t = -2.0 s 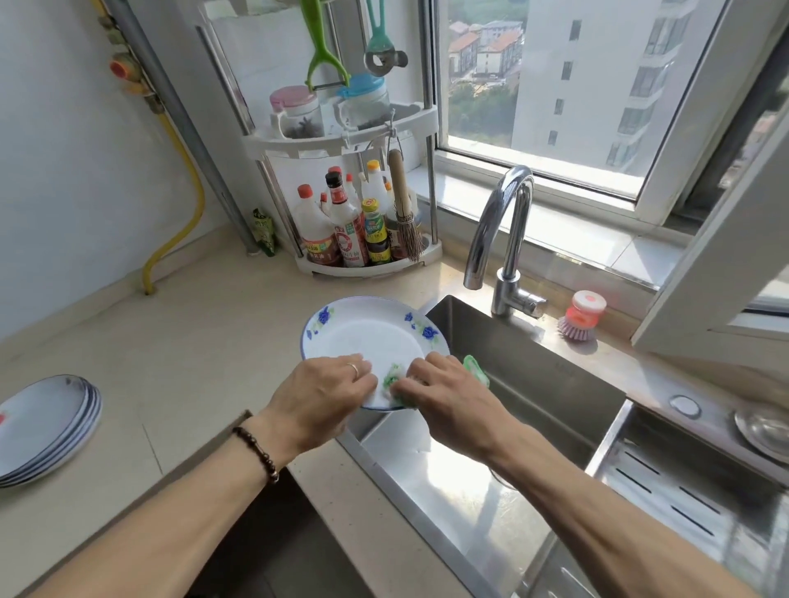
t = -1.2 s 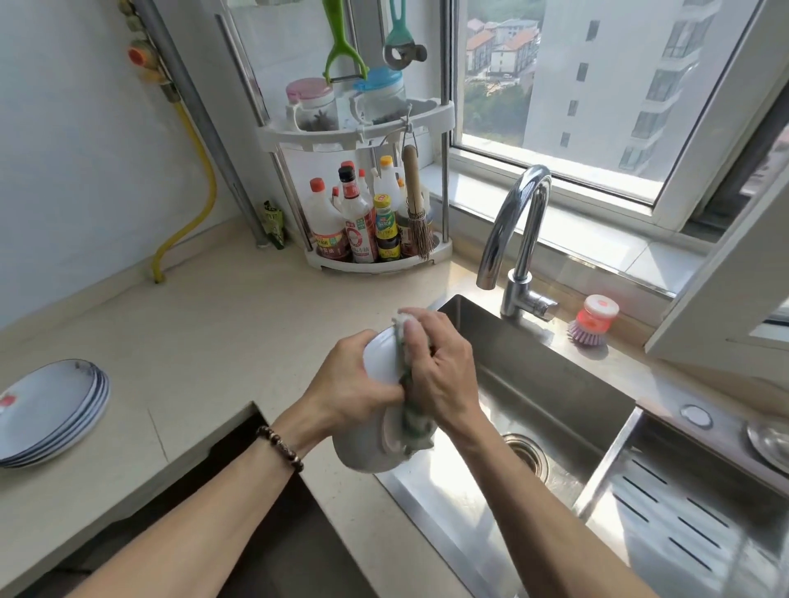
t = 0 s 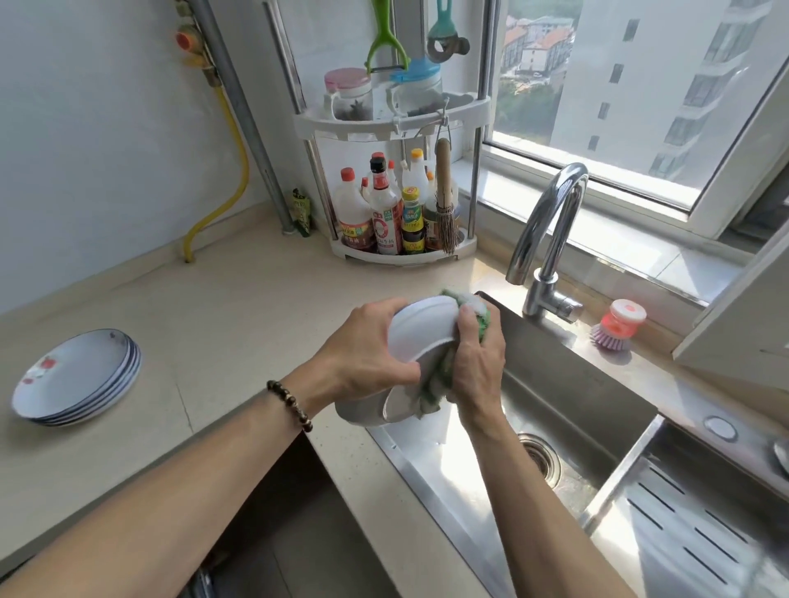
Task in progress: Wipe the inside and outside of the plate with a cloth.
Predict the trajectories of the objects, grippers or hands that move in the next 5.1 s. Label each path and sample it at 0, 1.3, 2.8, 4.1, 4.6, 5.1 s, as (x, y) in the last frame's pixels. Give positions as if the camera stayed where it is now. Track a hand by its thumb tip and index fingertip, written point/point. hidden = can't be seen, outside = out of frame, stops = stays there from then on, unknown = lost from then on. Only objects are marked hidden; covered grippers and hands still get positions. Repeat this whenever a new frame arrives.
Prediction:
white plate with blue flowers: (402, 364) (382, 355) (395, 358) (380, 370) (370, 372) (378, 395)
green and white striped cloth: (449, 351) (414, 314) (433, 352) (427, 349) (404, 321) (435, 349)
left hand: (423, 369)/(427, 320) (416, 345)/(397, 313) (418, 356)/(407, 308) (399, 367)/(400, 321) (403, 367)/(392, 323) (416, 380)/(423, 336)
right hand: (466, 303)/(454, 297) (409, 296)/(402, 268) (445, 289)/(428, 282) (428, 285)/(404, 283) (391, 296)/(378, 283) (405, 285)/(415, 321)

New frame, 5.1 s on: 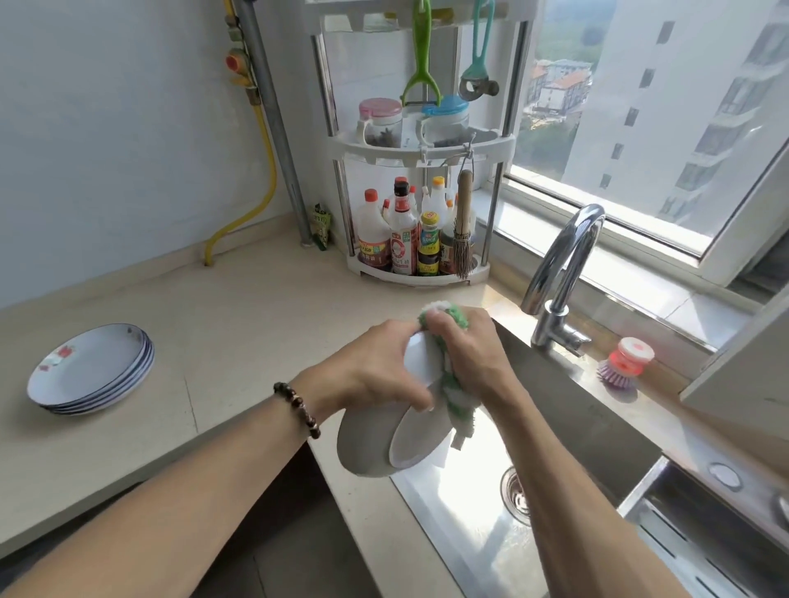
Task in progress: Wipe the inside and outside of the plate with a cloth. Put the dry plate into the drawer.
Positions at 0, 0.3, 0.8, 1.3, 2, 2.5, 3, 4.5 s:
white plate with blue flowers: (393, 409) (392, 399) (383, 379) (383, 366) (380, 356) (366, 329) (366, 360) outside
green and white striped cloth: (451, 370) (429, 347) (421, 352) (426, 370) (403, 354) (384, 406) (404, 392) outside
left hand: (431, 398)/(441, 356) (421, 396)/(425, 350) (400, 379)/(400, 334) (393, 358)/(387, 321) (377, 336)/(366, 319) (369, 318)/(347, 309) (367, 356)/(348, 325) outside
right hand: (428, 306)/(434, 341) (426, 323)/(404, 317) (421, 314)/(406, 301) (436, 306)/(419, 308) (408, 358)/(393, 330) (397, 355)/(396, 329) (428, 345)/(407, 357) outside

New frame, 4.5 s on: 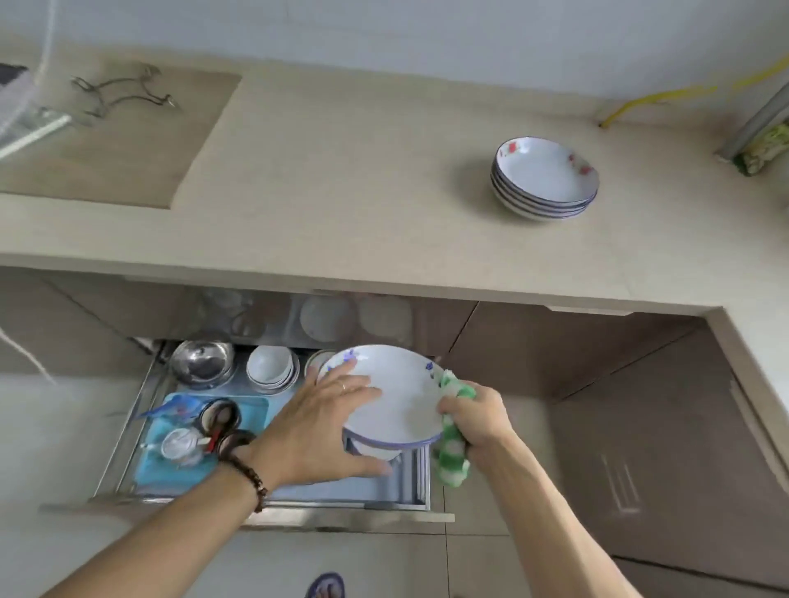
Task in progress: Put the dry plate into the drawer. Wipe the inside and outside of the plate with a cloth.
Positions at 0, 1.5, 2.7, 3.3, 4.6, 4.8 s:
white plate with blue flowers: (390, 396) (304, 451) (304, 450) (304, 450) hidden hidden
green and white striped cloth: (452, 432) (340, 481) (329, 469) (481, 437) outside outside
left hand: (386, 466)/(379, 394) (276, 465)/(273, 454) (305, 467)/(303, 431) (451, 446)/(461, 420) outside outside
right hand: (443, 417)/(435, 403) (335, 465)/(345, 453) (327, 472)/(322, 456) (474, 428)/(477, 414) outside outside

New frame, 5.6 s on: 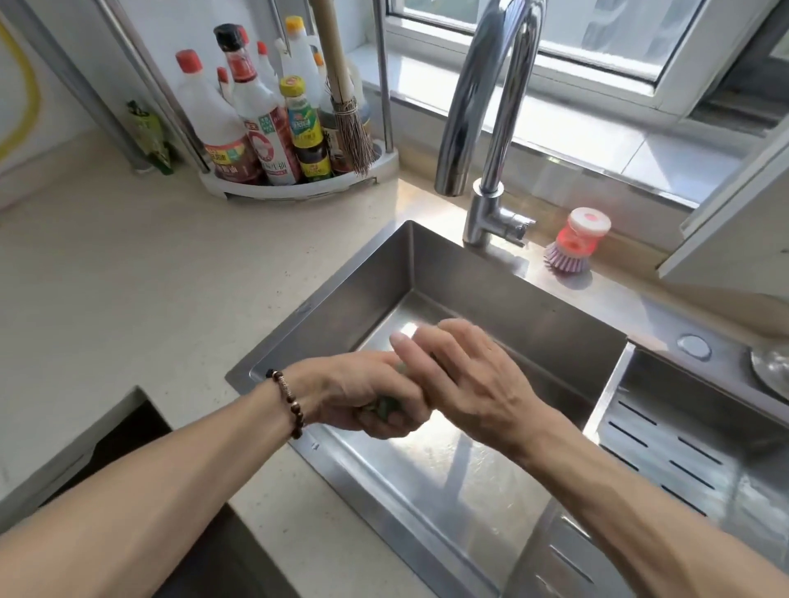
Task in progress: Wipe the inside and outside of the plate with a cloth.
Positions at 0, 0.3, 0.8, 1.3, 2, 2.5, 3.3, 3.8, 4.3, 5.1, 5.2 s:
green and white striped cloth: (387, 404) (420, 328) (420, 316) (417, 337) (386, 335) (253, 306) outside outside outside outside (48, 491)
white plate with red flowers: outside outside outside outside outside outside outside outside outside outside (27, 377)
left hand: (422, 421)/(417, 405) (418, 335)/(409, 345) (404, 294)/(400, 299) (373, 332)/(382, 331) (355, 322)/(354, 342) (214, 292)/(226, 297) outside outside outside outside outside
right hand: (422, 346)/(405, 322) (454, 320)/(441, 319) (436, 322)/(434, 321) (428, 356)/(428, 350) (396, 348)/(413, 322) (277, 362)/(291, 332) outside outside outside outside (52, 420)/(26, 416)

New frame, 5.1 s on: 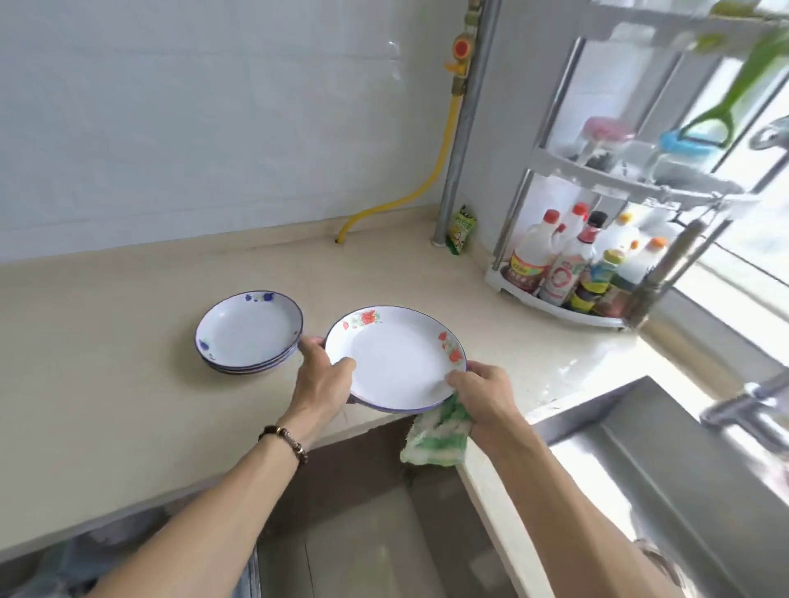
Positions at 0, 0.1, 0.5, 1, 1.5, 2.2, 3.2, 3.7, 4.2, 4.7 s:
green and white striped cloth: (439, 434) (475, 461) outside outside outside (716, 473) (751, 481) (734, 475) (766, 493) (754, 459)
white plate with red flowers: (396, 358) (430, 372) (563, 440) (625, 469) (622, 497) (621, 499) (647, 500) (646, 496) (649, 457) (655, 450)
left hand: (344, 358)/(328, 342) (387, 364)/(372, 350) (555, 413)/(559, 393) (681, 454)/(693, 420) (681, 476)/(693, 454) (691, 431)/(697, 466) (763, 446)/(752, 446) outside/(730, 432) (748, 412)/(699, 430) (746, 403)/(700, 428)
right hand: (453, 392)/(437, 383) (493, 420)/(477, 408) (629, 520)/(637, 536) outside outside (698, 481)/(701, 435) (718, 478)/(697, 471) (715, 455)/(719, 445) (745, 526)/(716, 535) (736, 495)/(690, 431)

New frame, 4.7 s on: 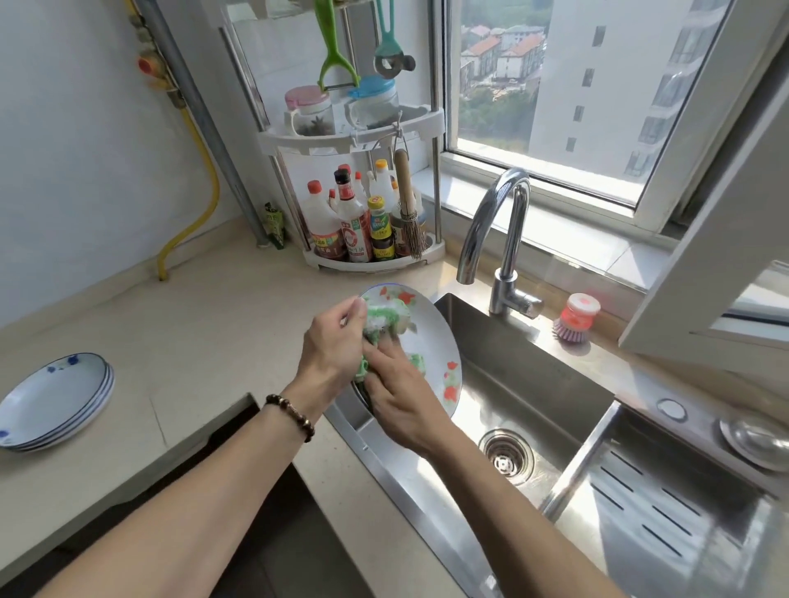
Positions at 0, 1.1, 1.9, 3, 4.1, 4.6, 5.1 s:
green and white striped cloth: (388, 335) (383, 382) (365, 359) (373, 375) (350, 381) (375, 347) (348, 372)
white plate with red flowers: (406, 355) (383, 356) (363, 339) (365, 354) (346, 352) (364, 409) (382, 407)
left hand: (360, 295)/(363, 327) (321, 311)/(332, 342) (335, 335)/(333, 321) (316, 323)/(333, 325) (292, 319)/(299, 299) (316, 348)/(339, 341) (334, 348)/(357, 360)
right hand: (368, 370)/(344, 333) (426, 431)/(374, 381) (368, 397)/(352, 379) (384, 434)/(368, 375) (372, 452)/(332, 384) (381, 389)/(365, 340) (354, 398)/(328, 362)

